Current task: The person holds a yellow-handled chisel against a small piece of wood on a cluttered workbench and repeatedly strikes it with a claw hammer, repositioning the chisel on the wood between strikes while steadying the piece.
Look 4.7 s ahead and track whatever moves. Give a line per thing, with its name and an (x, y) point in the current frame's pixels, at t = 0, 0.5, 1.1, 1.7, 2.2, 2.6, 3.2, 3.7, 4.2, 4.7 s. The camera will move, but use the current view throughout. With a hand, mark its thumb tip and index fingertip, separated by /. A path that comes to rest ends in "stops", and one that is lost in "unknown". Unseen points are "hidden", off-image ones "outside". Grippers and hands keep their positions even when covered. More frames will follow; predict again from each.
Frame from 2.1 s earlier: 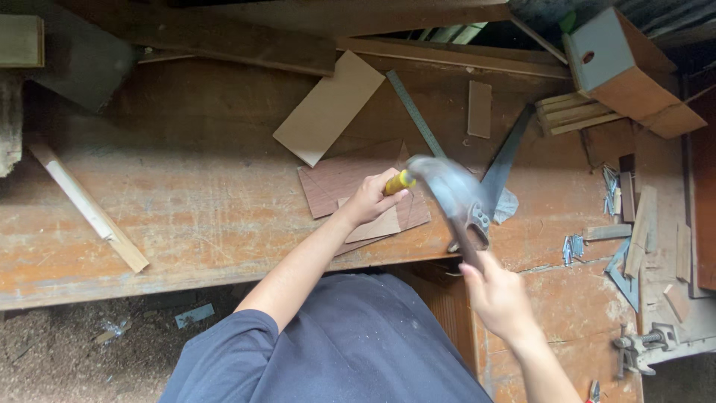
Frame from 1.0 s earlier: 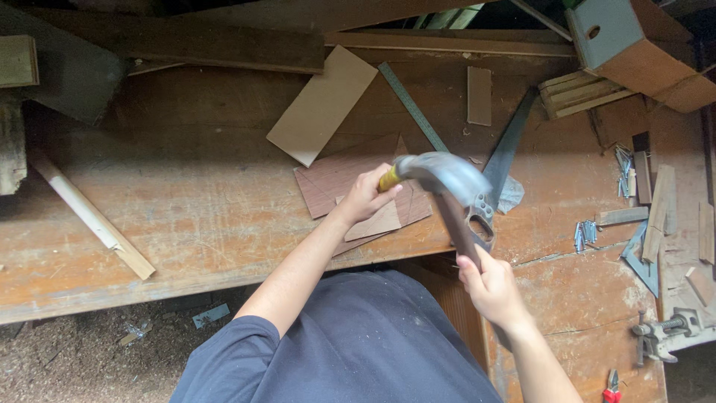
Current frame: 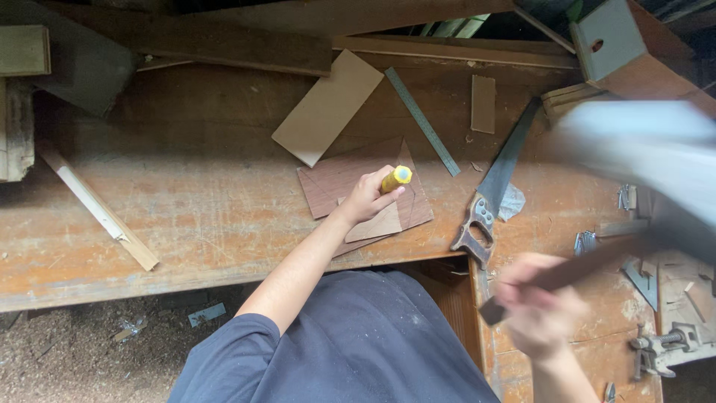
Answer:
claw hammer with wooden handle: (621, 249) (512, 235) (461, 235) (687, 340) (471, 235) (683, 297) (473, 243) (449, 236) (411, 245) (420, 249)
yellow-handled chisel: (388, 185) (388, 186) (387, 188) (390, 185) (389, 185) (388, 186) (395, 191) (337, 168) (339, 172) (383, 183)
left hand: (402, 191)/(398, 182) (402, 192)/(398, 184) (403, 193)/(398, 183) (405, 191)/(399, 183) (403, 191)/(399, 181) (403, 190)/(397, 183) (412, 195)/(409, 183) (359, 168)/(351, 165) (358, 172)/(347, 168) (400, 187)/(391, 185)
right hand: (533, 287)/(512, 281) (528, 290)/(499, 290) (471, 274)/(470, 280) (681, 356)/(612, 324) (480, 273)/(477, 276) (662, 325)/(616, 294) (478, 279)/(473, 279) (452, 265)/(443, 273) (419, 274)/(416, 286) (428, 273)/(423, 286)

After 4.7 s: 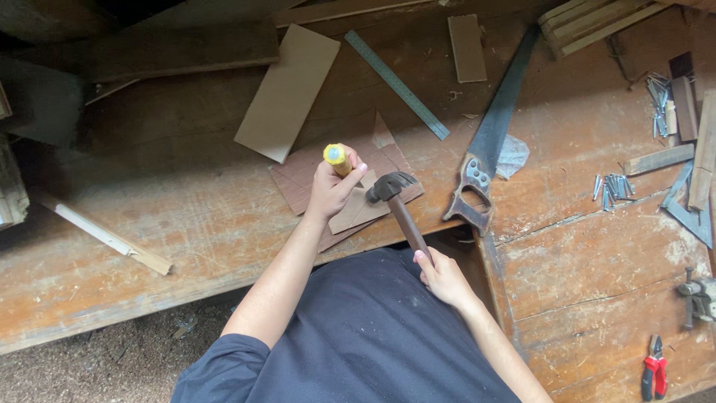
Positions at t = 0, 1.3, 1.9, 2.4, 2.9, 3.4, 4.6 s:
claw hammer with wooden handle: (408, 226) (423, 216) (425, 213) (487, 229) (422, 259) (485, 245) (688, 341)
yellow-handled chisel: (343, 168) (362, 171) (372, 176) (359, 183) (354, 192) (359, 186) (366, 176)
left hand: (363, 168)/(354, 168) (384, 173)/(375, 173) (393, 183)/(384, 184) (383, 186)/(370, 189) (373, 203)/(369, 192) (382, 189)/(369, 190) (387, 181)/(384, 176)
right hand: (418, 252)/(417, 264) (435, 239)/(434, 253) (438, 239)/(437, 247) (477, 277)/(474, 259) (425, 303)/(430, 291) (469, 316)/(468, 286) (575, 388)/(549, 325)

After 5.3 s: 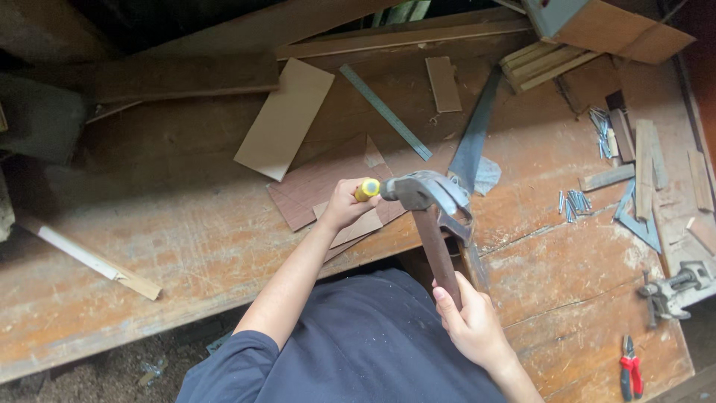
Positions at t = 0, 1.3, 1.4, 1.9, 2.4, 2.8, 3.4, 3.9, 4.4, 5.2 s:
claw hammer with wooden handle: (435, 249) (481, 222) (557, 226) (443, 225) (476, 226) (634, 298) (433, 240) (628, 253) (435, 228) (435, 233)
right hand: (436, 291)/(433, 289) (487, 273)/(475, 265) (544, 288)/(517, 267) (450, 264)/(442, 268) (490, 278)/(472, 273) (515, 299)/(508, 301) (444, 274)/(437, 279) (566, 312)/(526, 281) (446, 263)/(448, 259) (459, 268)/(455, 266)

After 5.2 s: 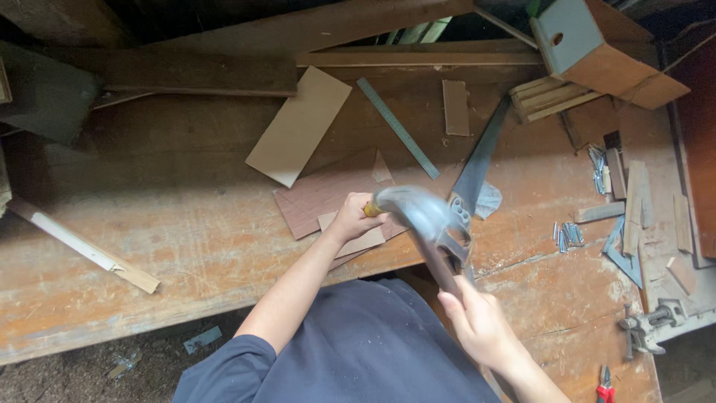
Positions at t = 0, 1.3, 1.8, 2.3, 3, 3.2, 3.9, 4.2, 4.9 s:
claw hammer with wooden handle: (439, 263) (458, 257) (649, 354) (466, 241) (559, 301) (443, 247) (650, 330) (441, 257) (646, 300)
right hand: (459, 300)/(455, 297) (462, 289)/(454, 293) (616, 362)/(579, 324) (465, 267)/(458, 275) (483, 316)/(474, 302) (443, 278)/(443, 280) (597, 352)/(564, 316) (448, 280)/(449, 278) (604, 347)/(557, 311)

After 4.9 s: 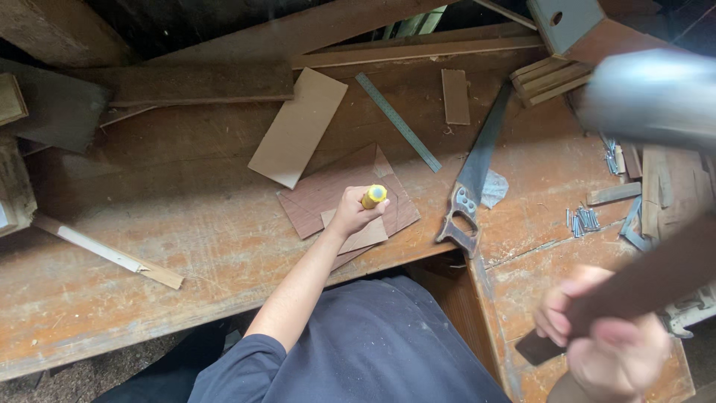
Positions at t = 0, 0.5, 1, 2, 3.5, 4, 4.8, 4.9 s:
claw hammer with wooden handle: (660, 274) (449, 247) (406, 252) (410, 257) (545, 263) (449, 240) (413, 262) (413, 260)
yellow-handled chisel: (368, 200) (369, 206) (346, 199) (363, 207) (365, 209) (363, 211) (261, 215) (269, 216)
left hand: (390, 203)/(379, 204) (392, 209)/(382, 207) (368, 195)/(359, 197) (389, 209)/(375, 212) (389, 212)/(372, 212) (387, 212)/(373, 213) (250, 196)/(254, 208) (269, 203)/(267, 213)
right hand: (616, 326)/(565, 291) (455, 280)/(457, 289) (415, 278)/(416, 290) (416, 279)/(416, 289) (517, 315)/(494, 295) (445, 269)/(441, 279) (415, 288)/(419, 292) (414, 288)/(420, 291)

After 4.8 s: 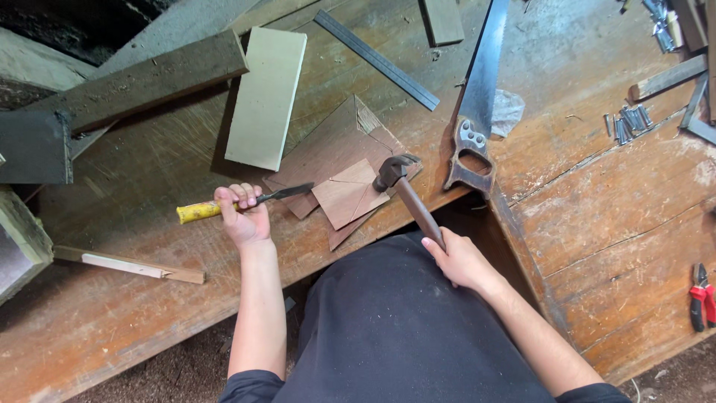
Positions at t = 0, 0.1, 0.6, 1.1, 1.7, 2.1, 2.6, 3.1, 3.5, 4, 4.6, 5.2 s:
claw hammer with wooden handle: (420, 213) (419, 211) (419, 209) (411, 214) (417, 204) (415, 162) (415, 175) (414, 174) (416, 170) (415, 165) (412, 170) (412, 180)
yellow-handled chisel: (241, 204) (246, 203) (313, 221) (284, 215) (303, 197) (314, 213) (291, 211) (308, 177) (308, 172) (332, 167) (343, 160) (341, 162)
small light plywood square: (350, 194) (350, 194) (350, 193) (334, 191) (334, 186) (335, 178) (329, 174) stops
left hand: (221, 187)/(232, 198) (242, 191)/(245, 201) (329, 218)/(321, 224) (301, 205)/(294, 215) (320, 190)/(314, 194) (325, 201)/(321, 207) (302, 196)/(298, 202) (323, 167)/(313, 166) (320, 162)/(310, 163) (348, 156)/(341, 156) (357, 156)/(348, 150) (368, 151)/(354, 159)
right hand: (425, 241)/(433, 243) (424, 242)/(433, 241) (425, 240)/(434, 237) (423, 251)/(435, 238) (430, 240)/(440, 230) (431, 190)/(441, 182) (441, 201)/(442, 185) (443, 200)/(444, 183) (445, 195)/(446, 181) (445, 191)/(447, 176) (442, 197)/(442, 180) (437, 211)/(442, 198)

